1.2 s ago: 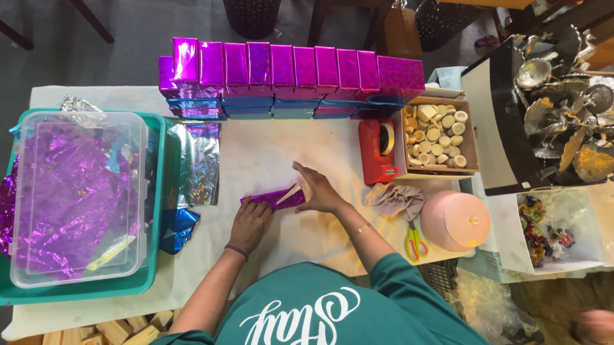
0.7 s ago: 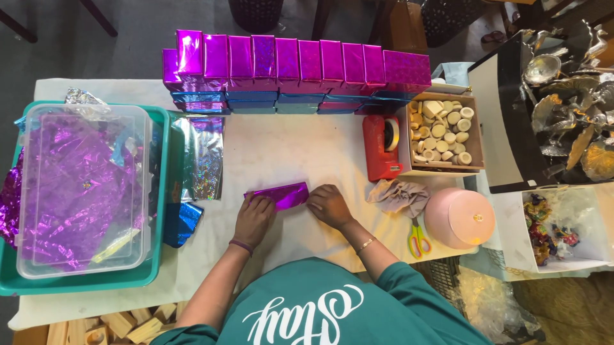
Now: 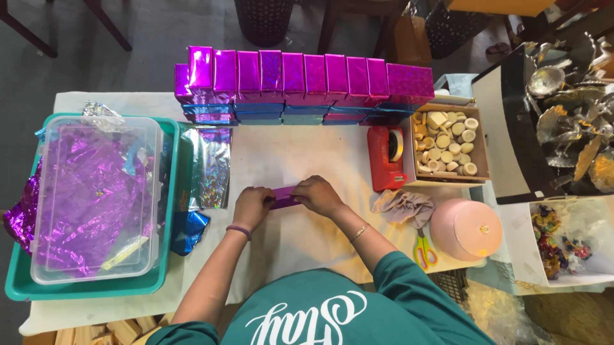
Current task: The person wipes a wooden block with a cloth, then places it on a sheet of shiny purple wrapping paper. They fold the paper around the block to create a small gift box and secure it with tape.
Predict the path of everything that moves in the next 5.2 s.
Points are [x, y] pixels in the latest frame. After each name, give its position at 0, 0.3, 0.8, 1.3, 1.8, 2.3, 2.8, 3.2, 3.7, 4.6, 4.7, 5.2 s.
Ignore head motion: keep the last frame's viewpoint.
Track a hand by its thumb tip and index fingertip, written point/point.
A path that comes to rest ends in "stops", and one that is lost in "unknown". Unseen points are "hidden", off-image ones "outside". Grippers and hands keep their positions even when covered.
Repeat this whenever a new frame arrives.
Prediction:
piece of clear tape: hidden hidden hidden hidden hidden hidden hidden hidden hidden [400, 161] [399, 162] [398, 177]
left hand: [272, 202]/[273, 197] [268, 198]/[271, 194] [260, 205]/[256, 191] [282, 197]/[281, 188] outside [118, 240]/[127, 236] [288, 197]/[287, 189] [283, 201]/[283, 192] stops
right hand: [297, 200]/[294, 194] [297, 197]/[294, 190] [295, 195]/[293, 187] [298, 191]/[294, 182] [300, 192]/[295, 183] [301, 190]/[297, 181] [301, 195]/[298, 186] [300, 196]/[297, 187] [355, 178]/[358, 170] [402, 164]/[402, 166] [403, 166]/[403, 166] [398, 178]/[411, 174]

